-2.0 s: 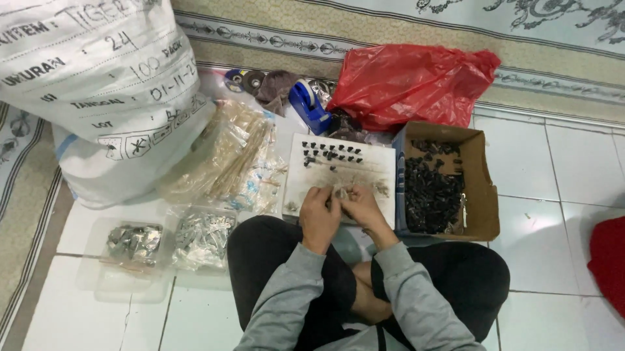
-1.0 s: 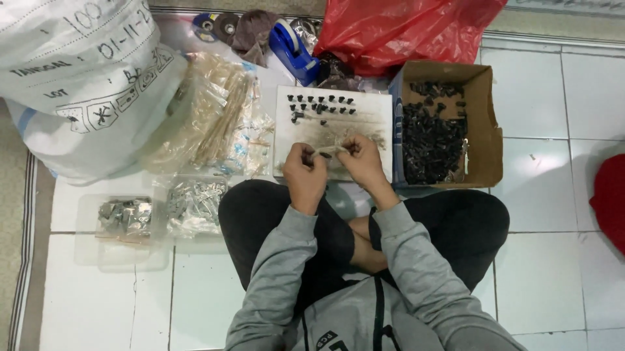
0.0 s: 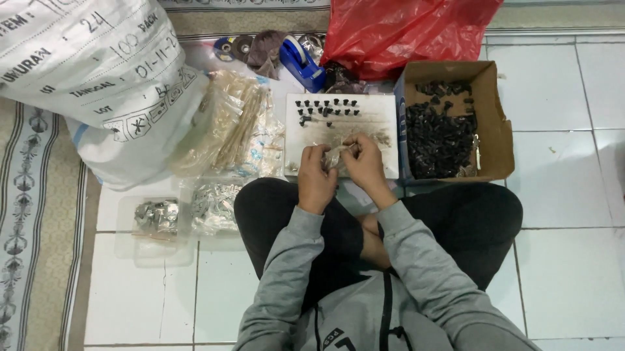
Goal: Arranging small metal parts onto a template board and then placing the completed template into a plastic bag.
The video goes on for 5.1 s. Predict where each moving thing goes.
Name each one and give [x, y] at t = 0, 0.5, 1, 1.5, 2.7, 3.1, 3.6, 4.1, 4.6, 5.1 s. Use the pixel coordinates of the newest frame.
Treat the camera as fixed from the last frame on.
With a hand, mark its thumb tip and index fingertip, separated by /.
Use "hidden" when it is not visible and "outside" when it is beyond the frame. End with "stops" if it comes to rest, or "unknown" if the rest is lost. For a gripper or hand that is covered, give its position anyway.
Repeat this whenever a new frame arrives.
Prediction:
small clear plastic bag: [335, 157] [331, 153] [325, 144] [335, 143] [331, 144] [332, 144] [326, 138] [323, 144] [320, 144] [318, 150]
bunch of small black parts: [354, 107] [354, 107] [354, 107] [359, 105] [338, 142] [343, 143] [339, 140] [334, 137] [329, 140] [330, 141]
left hand: [332, 169]/[330, 148] [327, 174]/[321, 148] [299, 145]/[296, 136] [321, 137]/[318, 135] [314, 139]/[312, 132] [315, 142]/[314, 134] [320, 149]/[315, 128] [319, 159]/[309, 137] [315, 164]/[298, 137] [314, 164]/[300, 148]
right hand: [347, 153]/[345, 144] [333, 158]/[321, 141] [365, 129]/[365, 108] [356, 109]/[354, 103] [328, 152]/[332, 140] [331, 150]/[334, 150] [336, 146]/[334, 141] [333, 148]/[327, 133] [329, 151]/[318, 138] [330, 155]/[323, 136]

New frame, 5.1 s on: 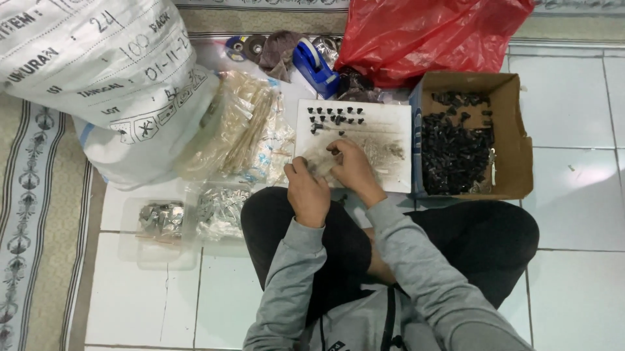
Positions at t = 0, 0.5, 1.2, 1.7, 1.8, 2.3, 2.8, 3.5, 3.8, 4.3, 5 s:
small clear plastic bag: [323, 164] [327, 161] [336, 159] [331, 155] [331, 154] [330, 161] [332, 153] [328, 153] [327, 158] [327, 159] [327, 152]
bunch of small black parts: [360, 116] [360, 116] [360, 116] [354, 113] [356, 112] [337, 155] hidden hidden hidden hidden hidden
bunch of small black parts: [351, 116] [351, 116] [351, 116] [351, 116] [351, 116] [351, 116] [351, 116] [348, 120] [341, 148] [336, 151] hidden
left hand: [319, 179]/[305, 163] [327, 174]/[320, 166] [326, 167]/[319, 159] [328, 162]/[321, 154] [329, 159]/[321, 152] [324, 154]/[321, 148] [321, 152]/[318, 146] [321, 147]/[320, 143] [319, 146]/[319, 142] [322, 149]/[321, 144] [318, 145]/[320, 141]
right hand: [336, 169]/[329, 149] [336, 167]/[331, 147] [355, 152]/[355, 135] [354, 122]/[353, 106] [353, 117]/[351, 110] [336, 157]/[330, 149] [349, 144]/[357, 130] [341, 126]/[347, 119] [334, 154]/[338, 144] [333, 155]/[330, 147] [337, 115]/[344, 98]

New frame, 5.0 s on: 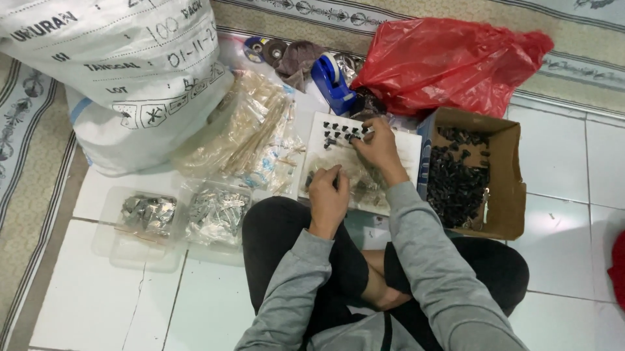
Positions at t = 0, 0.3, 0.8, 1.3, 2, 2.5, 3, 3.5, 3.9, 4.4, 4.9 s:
small clear plastic bag: [347, 179] [348, 181] [343, 180] [345, 177] [344, 177] [343, 180] [335, 178] [334, 173] [334, 175] [336, 178] [340, 178]
bunch of small black parts: [363, 133] [370, 137] [356, 178] hidden hidden hidden hidden hidden hidden hidden hidden
bunch of small black parts: [353, 134] [353, 134] [353, 134] [353, 134] [359, 136] [357, 171] [350, 173] hidden hidden hidden hidden
bunch of small black parts: [329, 143] [329, 143] [329, 143] [329, 143] [329, 143] [329, 143] [329, 143] [331, 140] [331, 138] [349, 151] [364, 153]
left hand: [340, 171]/[340, 166] [342, 171]/[340, 166] [342, 171]/[340, 166] [340, 170]/[339, 165] [340, 168]/[341, 165] [341, 171]/[339, 166] [338, 172]/[339, 166] [325, 175]/[326, 178] [326, 175]/[328, 182] [326, 171]/[326, 170] [328, 170]/[328, 168]
right hand: [355, 142]/[364, 126] [362, 140]/[365, 136] [348, 179]/[348, 172] [353, 154]/[374, 129] [354, 141]/[354, 133] [350, 179]/[351, 168] [346, 176]/[345, 166] [334, 150]/[339, 136] [327, 145]/[331, 137] [342, 158]/[350, 152] [353, 158]/[360, 152]

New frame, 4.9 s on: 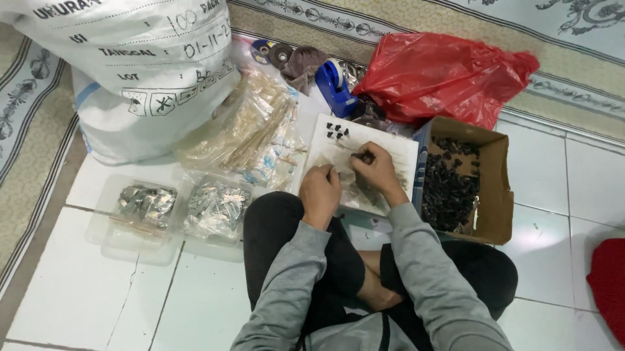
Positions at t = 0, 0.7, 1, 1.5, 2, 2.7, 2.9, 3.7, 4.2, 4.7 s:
small clear plastic bag: [342, 177] [339, 179] [338, 175] [339, 172] [342, 168] [335, 180] [339, 186] [387, 203] [389, 209] [385, 219]
bunch of small black parts: [363, 157] [351, 172] [355, 170] hidden hidden hidden hidden hidden hidden hidden
bunch of small black parts: [337, 131] [337, 131] [337, 131] [337, 131] [365, 140] hidden hidden hidden hidden hidden
left hand: [332, 169]/[330, 167] [335, 166]/[334, 163] [334, 163]/[333, 161] [337, 166]/[335, 164] [337, 164]/[336, 163] [355, 178]/[356, 173] [362, 182]/[365, 178] [401, 208]/[402, 203] [399, 209]/[402, 205] [392, 199]/[399, 198]
right hand: [352, 162]/[359, 156] [341, 176]/[343, 168] [341, 171]/[346, 167] [326, 139]/[352, 113] [355, 140]/[357, 136] [348, 173]/[348, 170] [357, 175]/[356, 171] [390, 187]/[392, 192] [390, 201]/[391, 192] [395, 213]/[397, 197]

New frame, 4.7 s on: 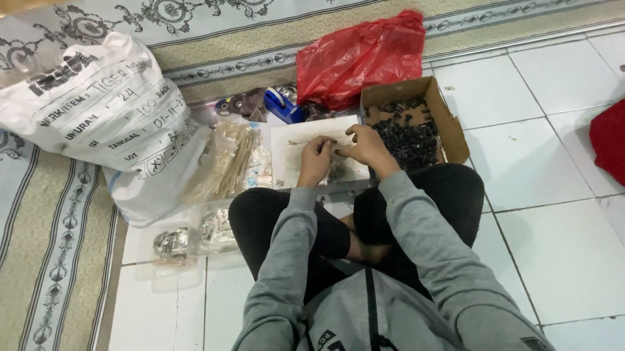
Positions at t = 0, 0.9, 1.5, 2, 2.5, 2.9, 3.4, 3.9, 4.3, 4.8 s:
small clear plastic bag: [337, 161] [319, 124] [308, 138] [311, 138] [312, 143] [311, 143] [313, 146] [314, 146] [314, 151] [320, 149]
left hand: [329, 142]/[336, 140] [306, 108]/[309, 100] [319, 161]/[320, 144] [321, 170]/[320, 143] [320, 176]/[319, 170] [325, 173]/[319, 172] [319, 177]/[321, 174] [328, 182]/[321, 161] [303, 140]/[293, 143] [313, 137]/[304, 133]
right hand: [341, 153]/[342, 142] [326, 114]/[324, 108] [334, 161]/[338, 161] [338, 167]/[332, 158] [339, 168]/[336, 167] [340, 171]/[333, 169] [339, 171]/[329, 167] [341, 171]/[328, 162] [339, 176]/[327, 161] [335, 174]/[328, 161]

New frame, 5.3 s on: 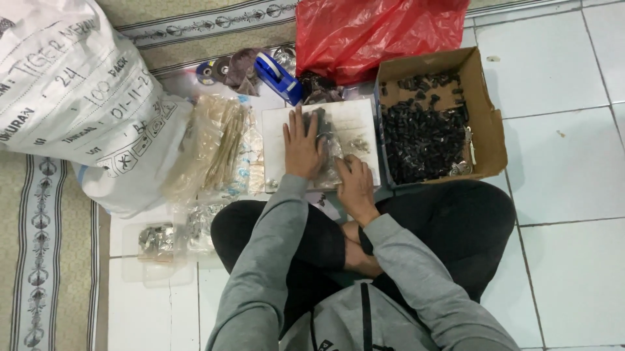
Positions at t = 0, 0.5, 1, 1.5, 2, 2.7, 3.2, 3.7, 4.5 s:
small clear plastic bag: [322, 144] [319, 136] [317, 139] [318, 141] [316, 139] [315, 138] [312, 138] [317, 133] [307, 130]
left hand: [323, 136]/[315, 112] [330, 151]/[321, 126] [318, 182]/[324, 175] [321, 184]/[326, 170] [325, 182]/[326, 176] [315, 169]/[316, 170] [311, 162]/[301, 154] [310, 151]/[310, 150] [320, 157]/[314, 147]
right hand: [345, 182]/[335, 159] [340, 182]/[335, 161] [341, 180]/[333, 174] [343, 181]/[333, 178] [345, 185]/[337, 178] [340, 165]/[338, 157] [333, 171]/[328, 166] [334, 142]/[335, 142] [328, 139]/[337, 141]

